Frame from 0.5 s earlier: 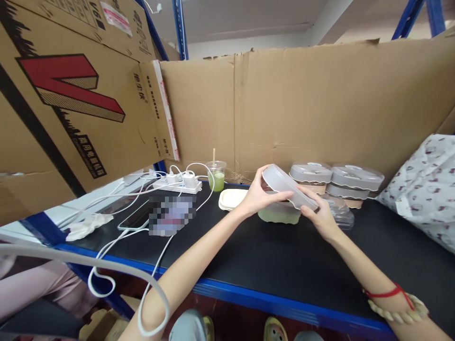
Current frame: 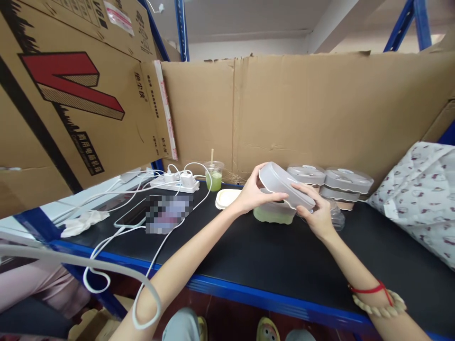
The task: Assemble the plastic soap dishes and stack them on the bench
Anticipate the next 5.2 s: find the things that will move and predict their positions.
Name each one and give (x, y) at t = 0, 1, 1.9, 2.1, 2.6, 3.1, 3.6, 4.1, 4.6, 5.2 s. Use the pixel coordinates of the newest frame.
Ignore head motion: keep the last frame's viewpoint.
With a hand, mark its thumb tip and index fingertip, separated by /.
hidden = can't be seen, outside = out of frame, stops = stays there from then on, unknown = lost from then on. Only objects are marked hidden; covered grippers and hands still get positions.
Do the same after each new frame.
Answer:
grey slotted soap dish tray: (286, 186) (284, 187) (276, 194) stops
cream soap dish base: hidden (230, 175) (236, 195) (236, 196) (241, 195) stops
grey slotted soap dish tray: (308, 178) (308, 178) (308, 178) (308, 178) (308, 178) (300, 177) (298, 178) (283, 149) (212, 169) (220, 176)
clear plastic lid: (308, 170) (308, 170) (308, 170) (308, 170) (308, 170) (303, 169) (302, 169) (293, 147) (225, 166) (321, 203)
left hand: (290, 198)/(274, 167) (230, 176)/(215, 166) (232, 205)/(229, 190) (232, 205)/(231, 189) (240, 202)/(240, 192) (239, 198)/(242, 194) (239, 197)/(242, 193) (240, 193)/(238, 179) (233, 192)/(232, 180) (230, 184)/(227, 174)
right hand: (293, 204)/(288, 186) (288, 199)/(291, 189) (285, 205)/(284, 196) (284, 207)/(283, 195) (310, 190)/(306, 181) (298, 185)/(290, 168) (302, 182)/(290, 169) (282, 167)/(288, 138) (207, 186)/(222, 147) (313, 208)/(301, 185)

